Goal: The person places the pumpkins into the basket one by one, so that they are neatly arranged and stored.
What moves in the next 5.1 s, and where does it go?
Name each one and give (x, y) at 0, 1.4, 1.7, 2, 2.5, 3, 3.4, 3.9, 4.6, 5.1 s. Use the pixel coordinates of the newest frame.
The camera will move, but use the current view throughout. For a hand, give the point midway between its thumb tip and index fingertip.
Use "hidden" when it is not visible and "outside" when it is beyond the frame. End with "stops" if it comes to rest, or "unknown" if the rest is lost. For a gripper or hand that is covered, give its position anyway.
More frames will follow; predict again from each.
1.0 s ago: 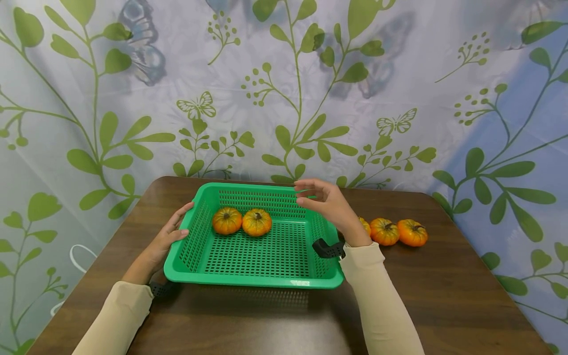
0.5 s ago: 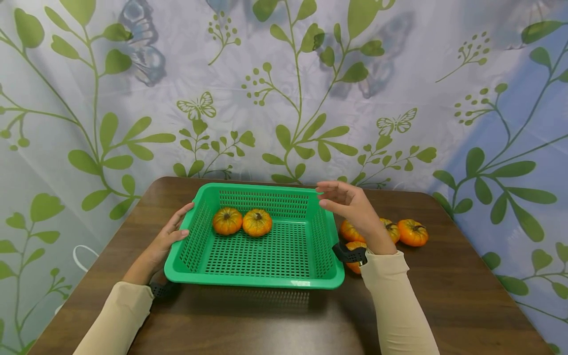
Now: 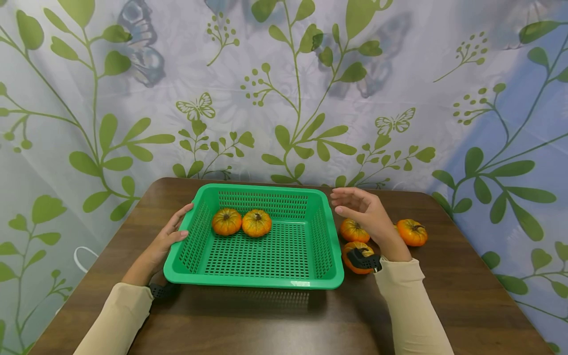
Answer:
small orange pumpkin: (358, 257) (358, 257) (358, 257) (358, 257) (358, 257) (359, 257) (358, 257) (359, 257) (361, 253) (363, 240)
right hand: (338, 202) (363, 236) (367, 244) (369, 249) (368, 254) (367, 255) (366, 255) (366, 256) (368, 252) (371, 238)

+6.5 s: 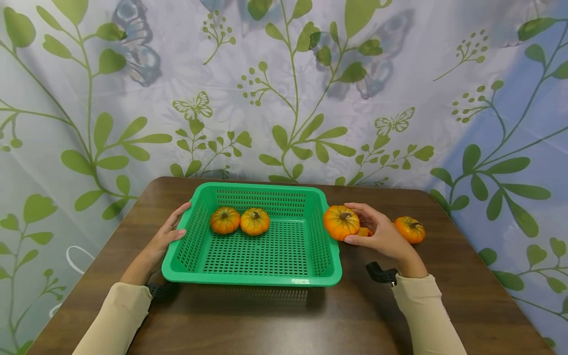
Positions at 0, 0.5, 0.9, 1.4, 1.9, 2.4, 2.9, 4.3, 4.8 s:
small orange pumpkin: (341, 223) (333, 225) (323, 222) (306, 221) (287, 213) (282, 212) (283, 214) stops
right hand: (350, 222) (339, 223) (329, 221) (311, 218) (292, 210) (286, 209) (287, 211) stops

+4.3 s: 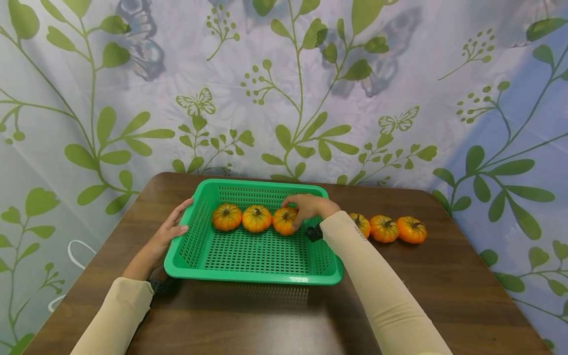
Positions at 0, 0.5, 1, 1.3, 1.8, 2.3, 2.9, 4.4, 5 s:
right hand: (290, 219) (290, 218) (291, 214) (294, 211) (304, 205) (317, 200) (333, 200) (400, 204) (426, 211)

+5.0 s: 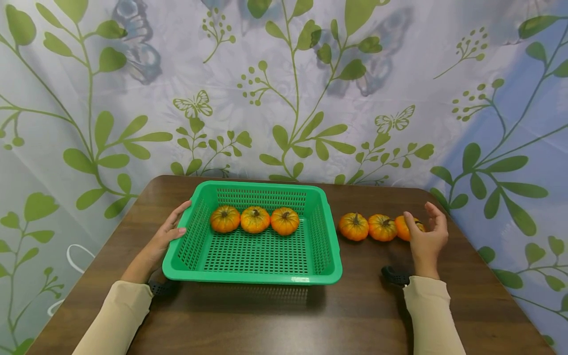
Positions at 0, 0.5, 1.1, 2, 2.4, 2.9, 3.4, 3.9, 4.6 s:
small orange pumpkin: (408, 228) (408, 228) (409, 227) (412, 228) (415, 226) (421, 219) (418, 212) (409, 206) (388, 201)
right hand: (422, 207) (429, 217) (424, 224) (423, 226) (428, 225) (432, 219) (429, 211) (420, 205) (398, 200)

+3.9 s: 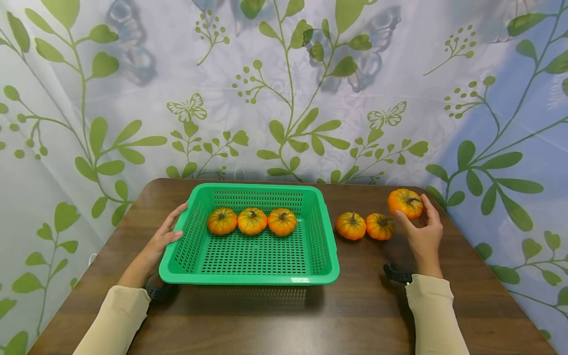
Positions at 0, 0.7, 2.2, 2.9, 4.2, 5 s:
small orange pumpkin: (406, 204) (385, 199) (346, 206) (327, 215) (275, 229) (251, 232)
right hand: (416, 203) (394, 199) (355, 205) (335, 214) (277, 227) (254, 229)

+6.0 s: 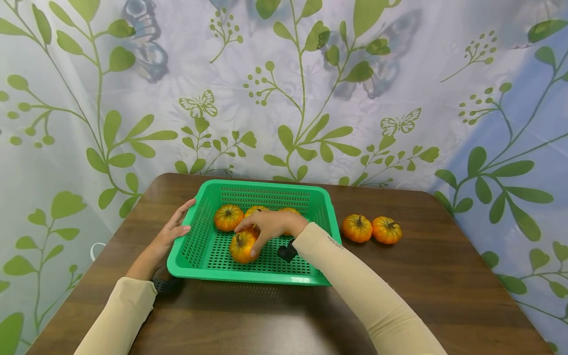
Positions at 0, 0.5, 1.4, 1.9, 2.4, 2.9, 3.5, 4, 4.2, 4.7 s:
small orange pumpkin: (245, 247) (236, 249) (225, 245) (219, 242) (219, 241) (221, 247) stops
right hand: (245, 244) (238, 247) (228, 241) (222, 239) (223, 236) (229, 228) (243, 216) (262, 205) (273, 202) (302, 199)

